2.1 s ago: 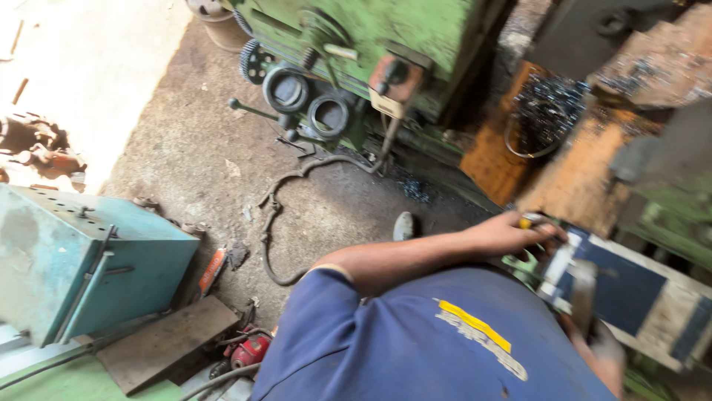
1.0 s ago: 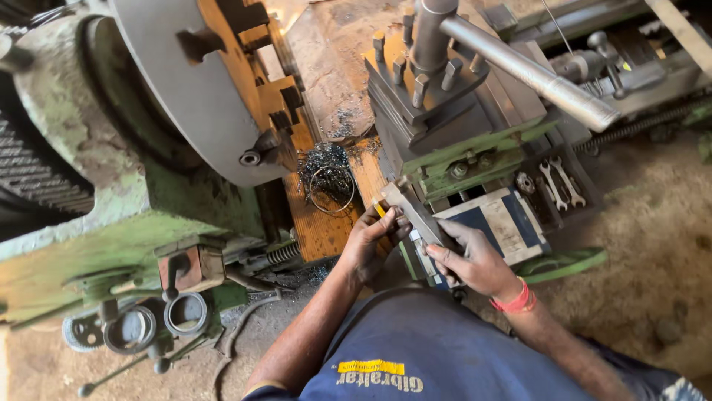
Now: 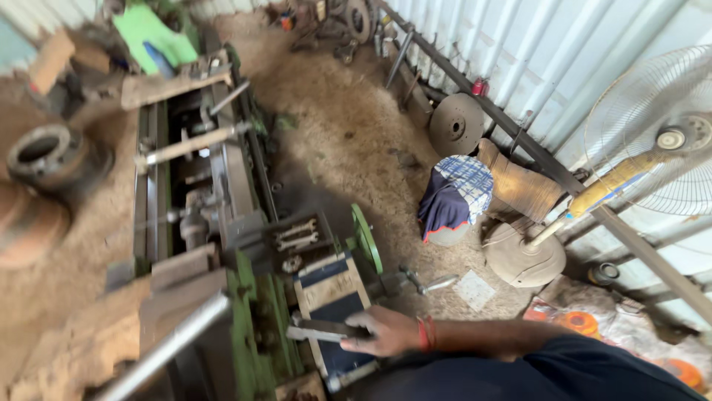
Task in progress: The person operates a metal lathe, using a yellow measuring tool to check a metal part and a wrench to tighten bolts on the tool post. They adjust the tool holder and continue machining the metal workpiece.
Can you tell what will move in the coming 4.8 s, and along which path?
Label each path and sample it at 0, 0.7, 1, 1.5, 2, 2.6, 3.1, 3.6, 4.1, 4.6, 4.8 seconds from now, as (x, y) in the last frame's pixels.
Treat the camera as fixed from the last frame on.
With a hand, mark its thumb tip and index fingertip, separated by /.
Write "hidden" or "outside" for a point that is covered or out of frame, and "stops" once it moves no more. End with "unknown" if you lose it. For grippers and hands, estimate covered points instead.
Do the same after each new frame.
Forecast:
small yellow tool bit: (291, 387) (299, 357) (302, 371) outside outside outside outside outside outside outside outside
steel tool holder bar: (328, 331) (349, 270) (293, 257) (240, 246) (219, 267) (212, 286) stops
left hand: (282, 377)/(283, 364) (307, 358)/(303, 353) (311, 373)/(308, 366) outside outside outside outside outside outside outside outside
right hand: (347, 350)/(351, 334) (364, 281)/(364, 280) (302, 260)/(298, 242) (257, 246)/(252, 228) (249, 254)/(237, 247) (266, 280)/(254, 283) (265, 321)/(258, 324) (263, 368)/(251, 373) outside outside outside

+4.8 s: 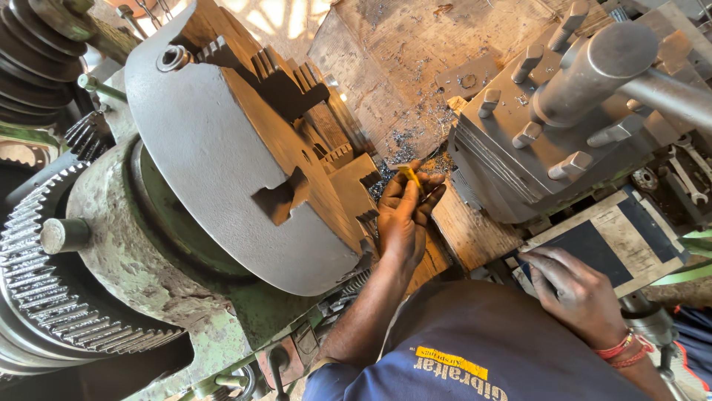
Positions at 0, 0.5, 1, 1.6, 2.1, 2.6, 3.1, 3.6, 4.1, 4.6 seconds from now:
small yellow tool bit: (411, 176) (398, 168) (390, 167) (387, 168) (450, 184) (531, 236) (535, 247) outside outside outside
steel tool holder bar: (706, 128) (706, 128) (706, 128) (706, 128) (706, 128) (706, 128) (706, 128) outside outside outside
steel tool post clamping lever: (667, 95) (667, 95) (667, 95) (667, 95) (667, 95) (667, 95) (667, 95) (709, 144) (690, 70) outside
left hand: (409, 182)/(416, 166) (397, 178)/(399, 164) (390, 175)/(397, 169) (387, 177)/(389, 163) (446, 187)/(458, 178) (541, 242)/(551, 236) (556, 253)/(563, 233) outside outside outside
right hand: (532, 271)/(525, 255) (529, 273)/(521, 256) (525, 275)/(519, 259) (529, 277)/(523, 260) (549, 263)/(541, 252) (561, 266)/(569, 247) (708, 195)/outside outside outside outside

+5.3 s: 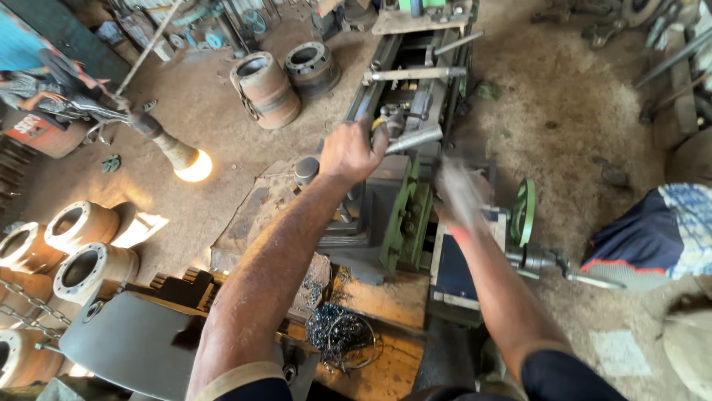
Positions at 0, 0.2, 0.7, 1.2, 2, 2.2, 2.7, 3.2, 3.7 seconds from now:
small yellow tool bit: (378, 123) (372, 107) (369, 106) hidden hidden hidden (319, 103) hidden hidden
steel tool holder bar: (459, 192) (463, 207) (442, 119) (446, 95) (483, 56) (474, 66) (427, 126) (438, 116) (438, 116)
steel tool post clamping lever: (389, 146) (388, 132) (384, 128) (372, 103) (361, 106) (363, 95) (329, 100) (311, 156) (324, 154)
square tool post with bolts: (347, 208) (347, 208) (347, 208) (347, 208) (347, 208) (347, 208) (347, 208) (347, 208) (376, 185)
left hand: (380, 124)/(363, 120) (377, 110)/(362, 105) (375, 104)/(365, 109) (361, 88)/(347, 88) (352, 90)/(344, 92) (348, 81)/(342, 103) (343, 92)/(323, 112) (309, 140)/(306, 160) (301, 158)/(304, 175)
right hand: (426, 146)/(423, 144) (424, 144)/(423, 145) (437, 130)/(430, 130) (434, 111)/(424, 135) (429, 100)/(418, 114) (430, 117)/(436, 133) (396, 156)/(408, 148) (406, 142)/(401, 139) (386, 118)/(364, 140)

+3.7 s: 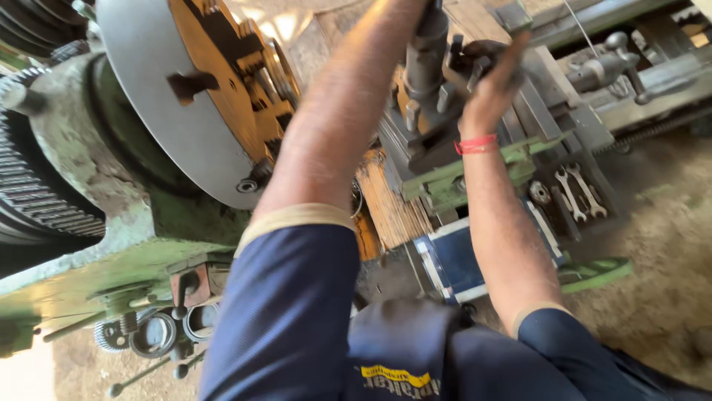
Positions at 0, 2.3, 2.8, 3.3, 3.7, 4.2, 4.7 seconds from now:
small yellow tool bit: hidden (310, 287) (314, 370) (315, 283) (407, 271) (473, 251) (492, 257)
steel tool post clamping lever: (428, 22) hidden hidden hidden (469, 105) stops
square tool post with bolts: (434, 106) hidden hidden hidden (405, 116) stops
left hand: (402, 2)/(391, 26) (320, 291)/(324, 293) (318, 326)/(326, 333) (320, 288)/(329, 303) (407, 273)/(415, 277) (447, 272)/(445, 264) (418, 294)/(418, 295)

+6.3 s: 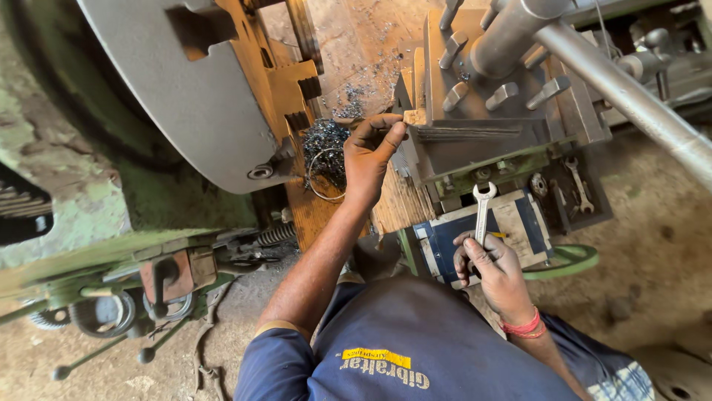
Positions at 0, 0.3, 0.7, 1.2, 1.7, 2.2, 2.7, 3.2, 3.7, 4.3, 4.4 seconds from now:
silver open-ended wrench: (481, 223) (473, 216) (467, 163) (504, 121) (492, 127) (492, 131) (494, 132) (494, 127) (474, 118) (494, 119) (502, 134)
left hand: (400, 129)/(400, 121) (388, 123)/(397, 122) (415, 106)/(425, 91) (459, 72)/(478, 65) (443, 60)/(458, 55) (498, 83)/(509, 76) (490, 123)/(504, 87) (483, 110)/(500, 80) (465, 106)/(482, 74) (486, 113)/(499, 85) (487, 115)/(502, 86)
right hand: (470, 243)/(457, 248) (462, 238)/(450, 243) (468, 186)/(443, 198) (513, 144)/(489, 164) (499, 148)/(476, 171) (498, 142)/(472, 168) (502, 131)/(472, 163) (430, 227)/(437, 219) (486, 179)/(489, 174) (470, 207)/(473, 201) (478, 194)/(482, 189)

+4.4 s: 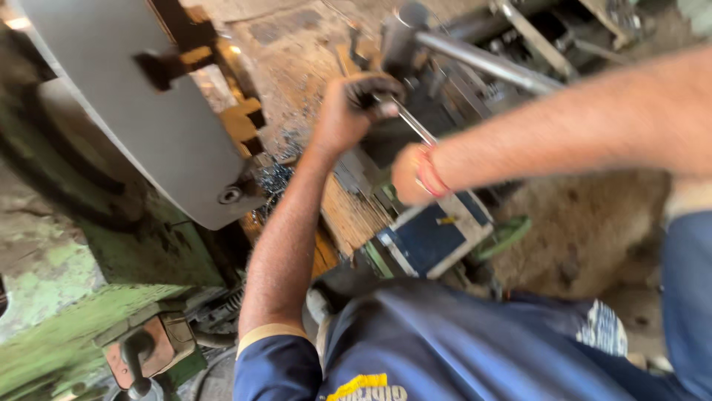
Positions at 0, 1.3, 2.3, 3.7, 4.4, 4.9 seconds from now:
silver open-ended wrench: (414, 124) (402, 111) (432, 111) (424, 123) (423, 115) (422, 110)
left hand: (395, 112)/(396, 88) (383, 92)/(380, 72) (372, 93)/(367, 78) (417, 114)/(420, 79) (414, 98)/(420, 70) (412, 106)/(413, 70)
right hand: (423, 182)/(423, 177) (416, 124)/(415, 143) (444, 132)/(435, 148) (429, 114)/(421, 141) (417, 169)/(422, 157) (414, 195)/(415, 190)

